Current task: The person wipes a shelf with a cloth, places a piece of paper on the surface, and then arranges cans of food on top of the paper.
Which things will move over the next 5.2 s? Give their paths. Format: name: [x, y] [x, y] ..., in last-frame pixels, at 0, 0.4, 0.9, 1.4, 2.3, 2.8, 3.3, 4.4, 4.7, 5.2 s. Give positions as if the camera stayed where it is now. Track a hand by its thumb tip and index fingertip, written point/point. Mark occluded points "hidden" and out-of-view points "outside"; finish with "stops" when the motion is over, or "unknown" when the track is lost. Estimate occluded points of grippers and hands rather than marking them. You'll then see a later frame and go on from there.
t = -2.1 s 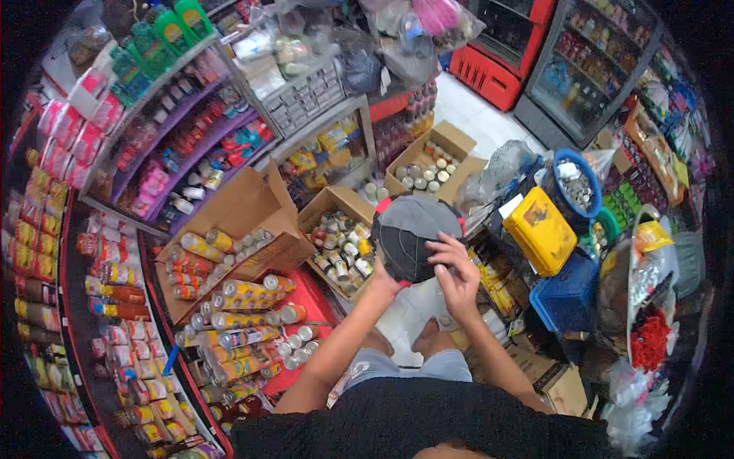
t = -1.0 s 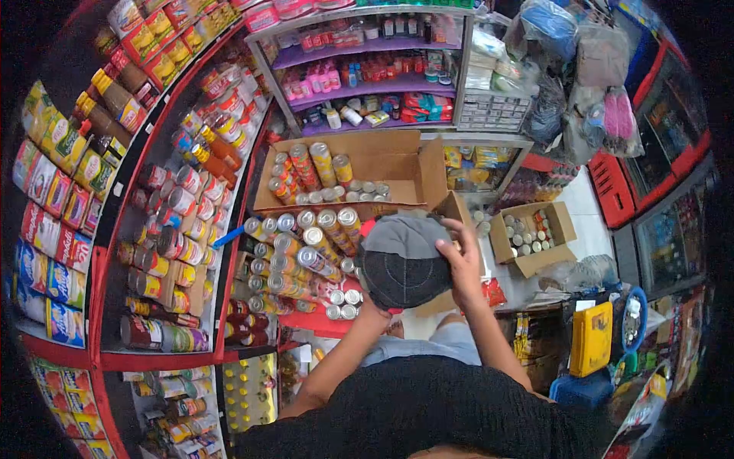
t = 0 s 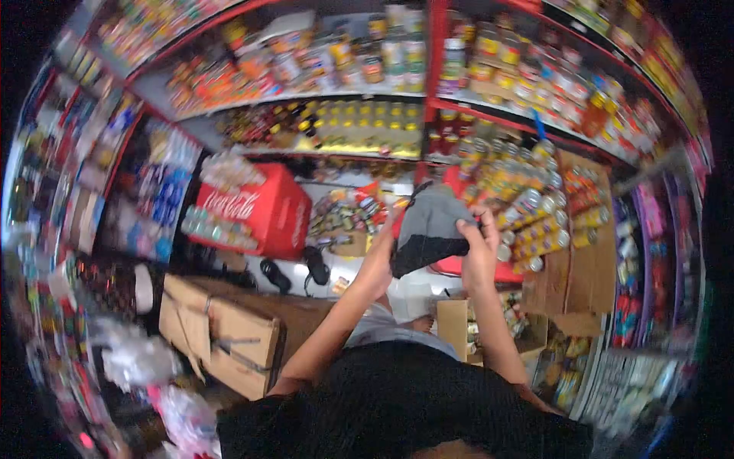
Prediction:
round gray and black cloth with red trim: [430, 229] [282, 207] [230, 217] [211, 187] [174, 142] [101, 92] [93, 55] [75, 46] hidden outside
left hand: [392, 223]/[408, 213] [269, 202]/[280, 196] [211, 220]/[226, 216] [195, 190]/[202, 189] [169, 149]/[172, 151] [96, 96]/[102, 99] [81, 59]/[89, 64] [68, 52]/[71, 48] unknown
right hand: [459, 225]/[465, 217] [295, 189]/[295, 181] [234, 199]/[235, 200] [217, 163]/[217, 168] [177, 120]/[176, 125] [109, 72]/[108, 78] [101, 42]/[107, 44] [75, 46]/[77, 42] unknown

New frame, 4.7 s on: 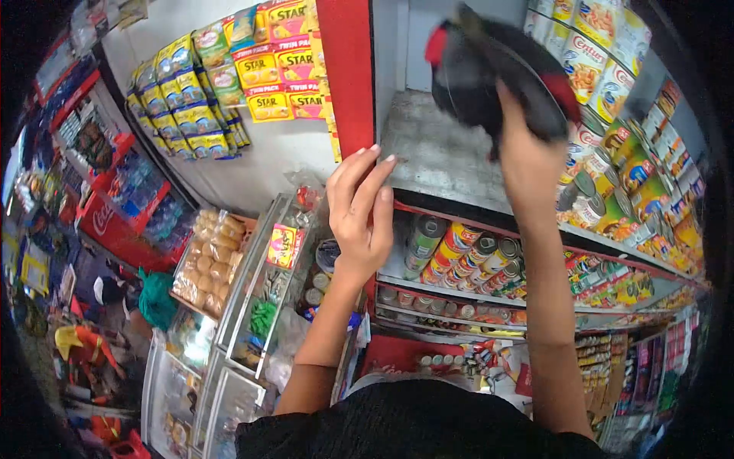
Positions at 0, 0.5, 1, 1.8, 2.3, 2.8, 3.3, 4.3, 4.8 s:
round gray and black cloth with red trim: [495, 78] [407, 69] [403, 6] [408, 7] outside hidden outside outside hidden
left hand: [384, 189]/[388, 164] [379, 175]/[389, 163] [383, 180]/[396, 173] [385, 183]/[402, 180] [394, 193]/[408, 184] [394, 192]/[406, 188] [393, 197]/[405, 192] stops
right hand: [497, 102]/[499, 72] [410, 61]/[399, 37] [415, 26]/[407, 1] [415, 23]/[412, 1] outside unknown

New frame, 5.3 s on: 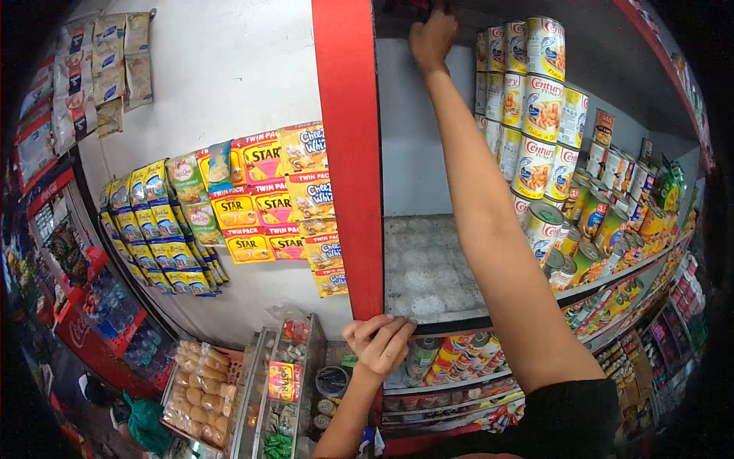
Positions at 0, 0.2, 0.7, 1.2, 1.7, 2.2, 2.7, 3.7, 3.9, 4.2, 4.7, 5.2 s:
round gray and black cloth with red trim: [413, 9] [403, 41] [398, 172] [409, 167] [436, 105] [412, 172] [396, 209] [388, 243] [407, 193] [405, 276] [391, 130] [375, 215]
left hand: [404, 332]/[411, 324] [405, 332]/[412, 323] [406, 331]/[412, 322] [407, 329]/[412, 321] [404, 329]/[411, 324] [404, 326]/[412, 323] [406, 328]/[413, 324] [396, 325]/[412, 323] [390, 322]/[407, 321] [386, 327]/[400, 317] [392, 320]/[401, 311] [388, 321]/[405, 311]
right hand: [412, 28]/[420, 9] [377, 54]/[381, 31] [389, 147]/[395, 143] [397, 180]/[383, 165] [433, 123]/[438, 90] [412, 165]/[413, 163] [399, 206]/[396, 202] [396, 236]/[388, 226] [414, 194]/[399, 178] [403, 280]/[393, 256] [381, 112]/[376, 105] [381, 212]/[369, 194]

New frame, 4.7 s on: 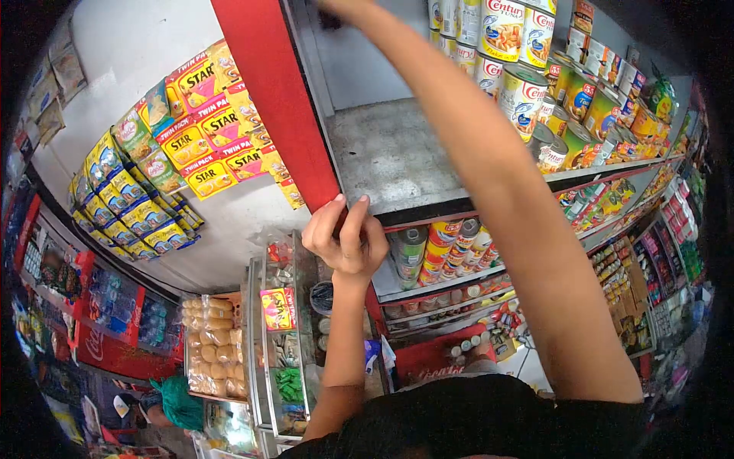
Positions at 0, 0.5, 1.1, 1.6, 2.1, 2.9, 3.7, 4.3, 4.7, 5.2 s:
round gray and black cloth with red trim: [328, 14] [330, 108] [361, 122] [361, 137] [362, 90] [403, 96] [429, 133] [411, 164] [382, 177] [382, 178]
left hand: [358, 212]/[364, 198] [354, 214]/[369, 198] [348, 218]/[354, 202] [346, 221]/[354, 206] [352, 207]/[358, 199] [357, 206]/[372, 197] [355, 207]/[373, 200] [355, 210]/[370, 201] stops
right hand: outside [336, 103]/[319, 87] [356, 118]/[339, 113] [371, 136]/[348, 132] [379, 91]/[368, 90] [405, 94]/[395, 92] [428, 124]/[422, 121] [427, 149]/[417, 141] [362, 186]/[365, 180] [376, 188]/[379, 180]

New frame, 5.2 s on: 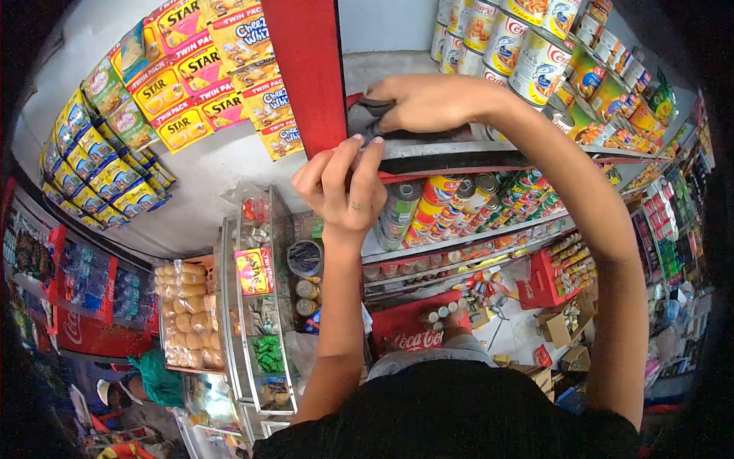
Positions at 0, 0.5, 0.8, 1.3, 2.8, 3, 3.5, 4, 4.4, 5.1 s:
round gray and black cloth with red trim: [388, 122] [383, 106] [388, 97] [441, 292] [506, 114] [386, 82] [370, 124] [381, 118] [413, 127] [467, 131]
left hand: [354, 157]/[378, 144] [357, 157]/[370, 142] [350, 160]/[364, 142] [347, 163]/[366, 147] [341, 214]/[340, 204] [337, 164]/[326, 142] [348, 167]/[343, 147] [356, 140]/[356, 130] [352, 138]/[376, 120] [352, 141]/[378, 116]
right hand: [382, 131]/[382, 125] [370, 109]/[373, 106] [384, 94]/[382, 101] [447, 282]/[441, 264] [536, 129]/[523, 91] [393, 73]/[359, 68] [394, 137]/[390, 133] [405, 125]/[384, 131] [441, 126]/[416, 132] [522, 121]/[480, 118]

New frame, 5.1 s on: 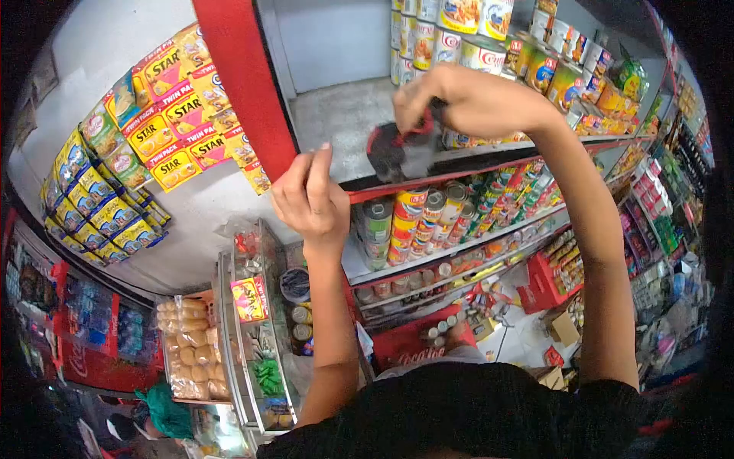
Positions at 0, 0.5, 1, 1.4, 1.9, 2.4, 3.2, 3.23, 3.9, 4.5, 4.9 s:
round gray and black cloth with red trim: [405, 146] [490, 266] [472, 302] [450, 315] [448, 317] [464, 298] [494, 162] [479, 139] [294, 76] [319, 90] [296, 82]
left hand: [310, 170]/[324, 146] [454, 260]/[457, 252] [447, 281]/[459, 296] [438, 303]/[450, 315] [440, 294]/[453, 299] [434, 291]/[448, 300] [415, 220]/[418, 210] [398, 210]/[401, 199] [342, 189]/[349, 176] stops
right hand: [455, 127]/[416, 132] [493, 265]/[492, 257] [475, 314]/[470, 294] [458, 329]/[454, 309] [459, 326]/[451, 306] [468, 316]/[465, 290] [522, 173]/[493, 134] [513, 148]/[479, 106] [301, 84]/[295, 68] [311, 87]/[298, 89] [302, 83]/[299, 75]

